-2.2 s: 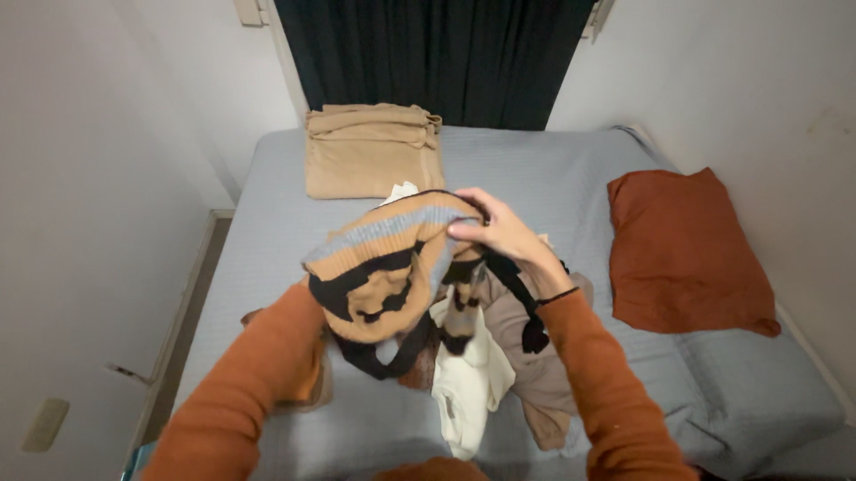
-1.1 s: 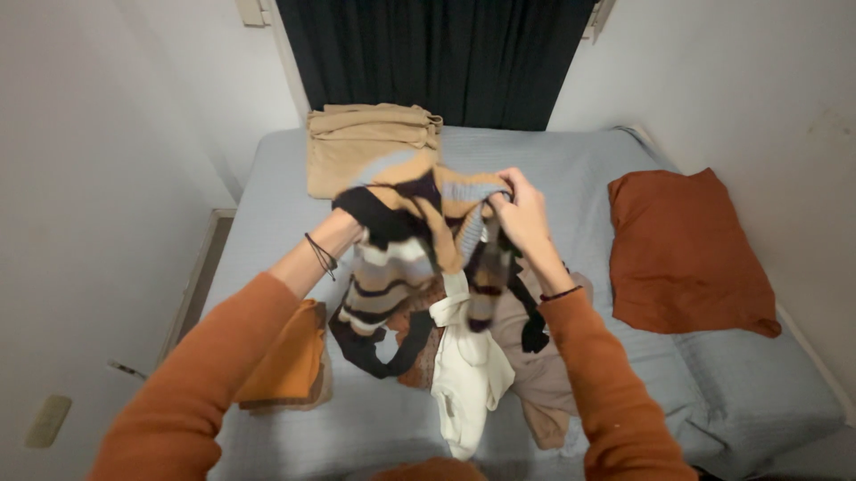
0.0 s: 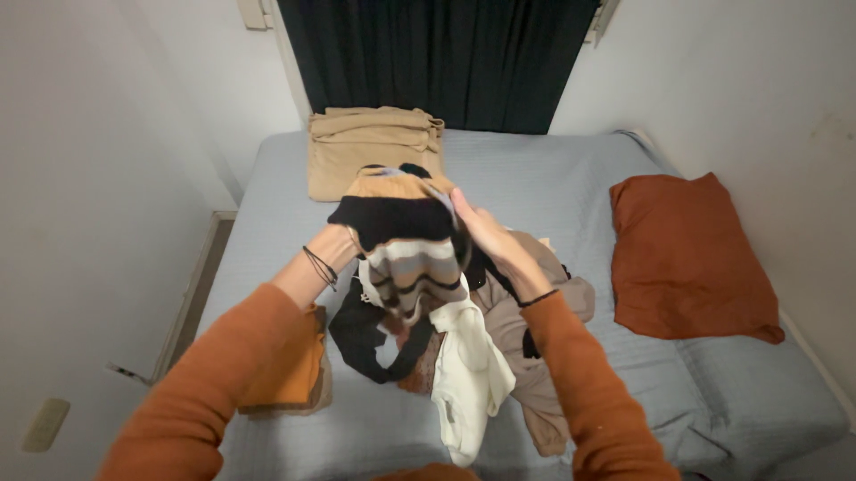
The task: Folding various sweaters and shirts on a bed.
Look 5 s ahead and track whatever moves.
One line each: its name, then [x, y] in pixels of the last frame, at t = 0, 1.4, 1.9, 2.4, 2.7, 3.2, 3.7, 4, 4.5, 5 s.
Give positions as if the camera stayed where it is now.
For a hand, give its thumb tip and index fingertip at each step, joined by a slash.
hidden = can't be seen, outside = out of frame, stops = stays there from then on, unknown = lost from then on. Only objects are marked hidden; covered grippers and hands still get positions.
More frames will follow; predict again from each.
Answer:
striped knit sweater: [405, 240] [469, 261] [481, 229] [426, 229] [426, 226] [431, 222] [411, 190] [402, 197] [431, 204] [492, 269]
left hand: [418, 213]/[421, 202] [209, 108]/[210, 95] [447, 188]/[443, 149] [444, 154]/[441, 145] [386, 145]/[399, 138] [338, 119]/[351, 135] [311, 70]/[324, 77] [310, 93]/[319, 108] [305, 103]/[315, 119] [431, 214]/[443, 174]
right hand: [457, 193]/[444, 210] [588, 195]/[580, 193] [503, 106]/[480, 99] [504, 155]/[513, 137] [531, 127]/[536, 126] [494, 208]/[509, 191] [504, 162]/[522, 131] [537, 120]/[540, 117] [554, 104]/[551, 113] [478, 204]/[474, 176]

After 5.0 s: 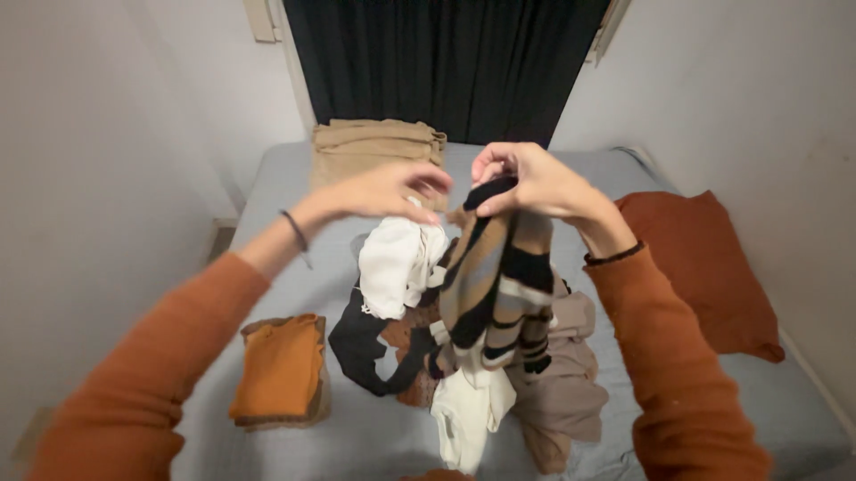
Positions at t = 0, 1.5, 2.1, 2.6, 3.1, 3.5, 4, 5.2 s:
striped knit sweater: [495, 274] [433, 197] [442, 199] [457, 246] [514, 200] [547, 182] [451, 258] [441, 279]
left hand: [436, 220]/[447, 182] [316, 124]/[315, 112] [386, 133]/[384, 126] [424, 290]/[404, 287] [367, 303]/[372, 296] [316, 291]/[319, 297] [410, 212]/[423, 208] [323, 201]/[322, 195]
right hand: [482, 210]/[478, 183] [591, 130]/[580, 119] [515, 144]/[516, 120] [509, 123]/[506, 101] [620, 103]/[616, 90] [638, 112]/[638, 102] [459, 201]/[456, 190] [474, 214]/[475, 207]

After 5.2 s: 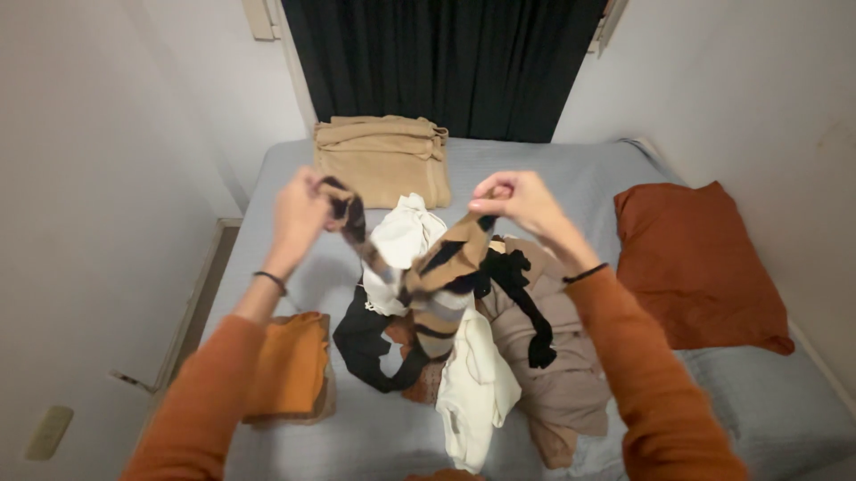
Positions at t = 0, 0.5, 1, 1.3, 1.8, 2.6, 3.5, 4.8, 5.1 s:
striped knit sweater: [441, 274] [454, 254] [478, 225] [504, 253] [493, 204] [433, 180] [462, 163] [480, 209] [501, 212]
left hand: [324, 197]/[323, 191] [435, 223]/[414, 213] [430, 196]/[418, 193] [489, 218]/[492, 194] [406, 136]/[412, 118] [363, 80]/[352, 62] [382, 83]/[398, 70] [413, 126]/[464, 144] [437, 264]/[437, 266]
right hand: [474, 208]/[475, 202] [491, 152]/[496, 134] [578, 112]/[582, 97] [548, 98]/[550, 84] [595, 100]/[612, 72] [586, 97]/[570, 110] [607, 65]/[589, 66] [512, 117]/[500, 116] [547, 89]/[528, 84]

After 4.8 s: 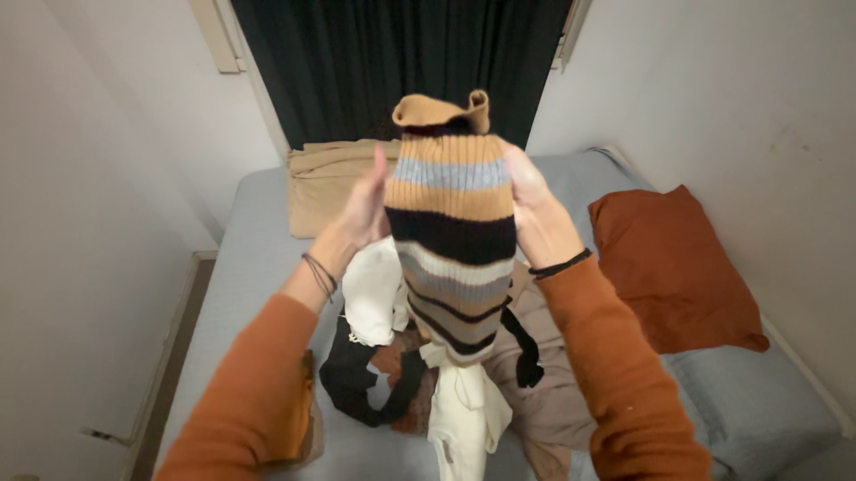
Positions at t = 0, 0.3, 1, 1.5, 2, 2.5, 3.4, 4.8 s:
striped knit sweater: [452, 227] [474, 228] [421, 280] [445, 298] [421, 313] [374, 371] [304, 466] [296, 418]
left hand: [381, 152]/[433, 165] [417, 282]/[417, 284] [366, 201]/[418, 222] [413, 315]/[413, 308] [356, 351]/[375, 335] [326, 366]/[335, 358] [258, 447]/[274, 447] [279, 422]/[277, 400]
right hand: [474, 137]/[463, 137] [506, 110]/[488, 105] [493, 282]/[470, 310] [445, 286]/[410, 287] [429, 297]/[412, 288] [388, 303]/[376, 306] [316, 428]/[324, 426] [284, 422]/[284, 397]

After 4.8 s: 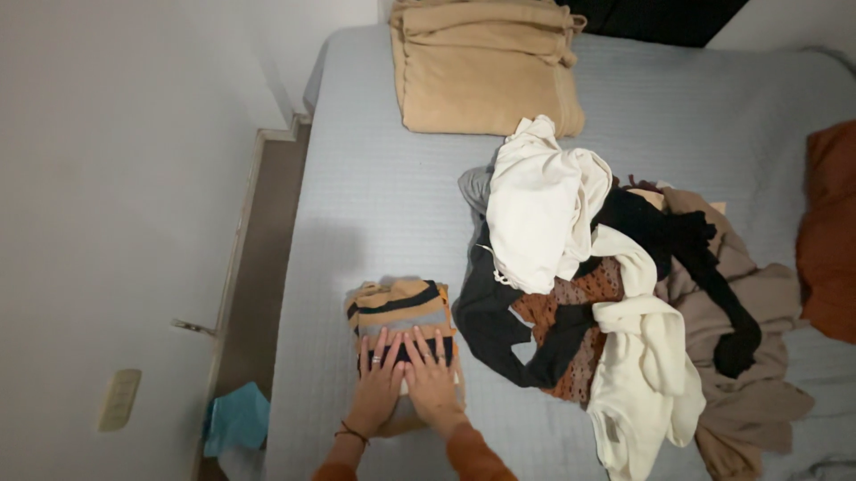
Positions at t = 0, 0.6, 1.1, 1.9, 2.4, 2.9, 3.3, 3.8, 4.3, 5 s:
striped knit sweater: [401, 347] [403, 350] [388, 326] stops
cream sweater: [645, 374] [645, 374] [645, 374] [612, 364] [627, 346] [550, 153] [524, 181] [545, 224] [545, 233] [545, 233]
rust crochet garment: [572, 321] [572, 321] [572, 321] [549, 321] [568, 309] [578, 104] [567, 176] [477, 211] stops
black long-sleeved top: [662, 240] [662, 240] [662, 240] [662, 240] [662, 240] [662, 240] [662, 240] [659, 233] [630, 252] [605, 250]
taupe garment: [742, 361] [742, 361] [742, 361] [742, 361] [706, 358] [696, 341] [684, 346] [719, 342] [704, 385] [621, 390]
tan garment: [709, 227] [709, 227] [709, 227] [709, 227] [709, 227] [709, 227] [709, 227] [709, 227] [720, 295] [686, 303]
left hand: [401, 365]/[399, 338] [410, 366]/[398, 330] [487, 333]/[486, 322] [622, 323]/[599, 303] [637, 263]/[607, 246] [601, 167]/[565, 158] [574, 151]/[538, 148] [601, 287]/[580, 250] [601, 317]/[578, 323] [625, 407]/[591, 356]
right hand: [407, 366]/[407, 336] [463, 394]/[464, 357] [622, 364]/[644, 334] [663, 359]/[656, 338] [683, 412]/[669, 382] [670, 334]/[668, 353] [653, 340]/[658, 363] [713, 294]/[739, 279] [672, 323]/[712, 297] [701, 370]/[737, 369]

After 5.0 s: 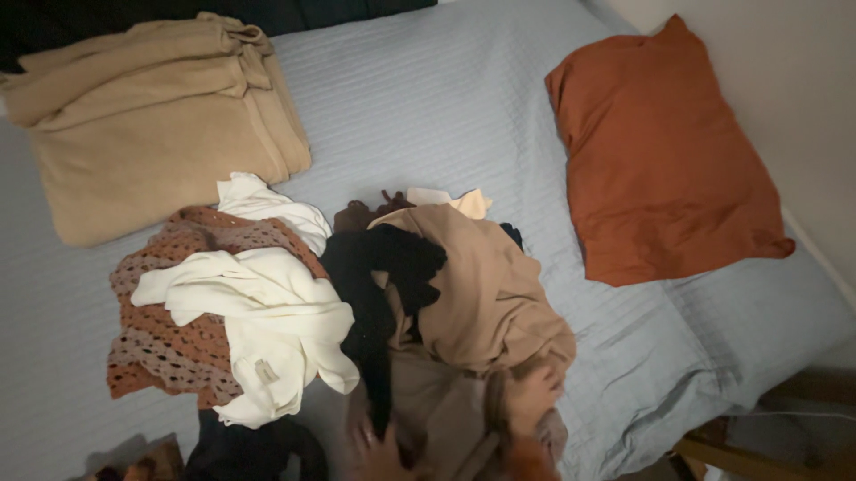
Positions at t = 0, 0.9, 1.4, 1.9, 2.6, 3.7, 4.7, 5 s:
black long-sleeved top: [381, 281] hidden hidden [419, 337] hidden outside stops
taupe garment: [448, 421] hidden hidden [375, 414] outside outside stops
tan garment: [488, 294] hidden hidden [478, 399] [539, 374] outside stops
dark brown shirt: [358, 216] [358, 216] [353, 229] [364, 191] outside hidden [91, 382] outside
left hand: [433, 460]/[394, 412] [435, 284]/[413, 252] [359, 265]/[347, 256] [340, 144]/[355, 146] unknown

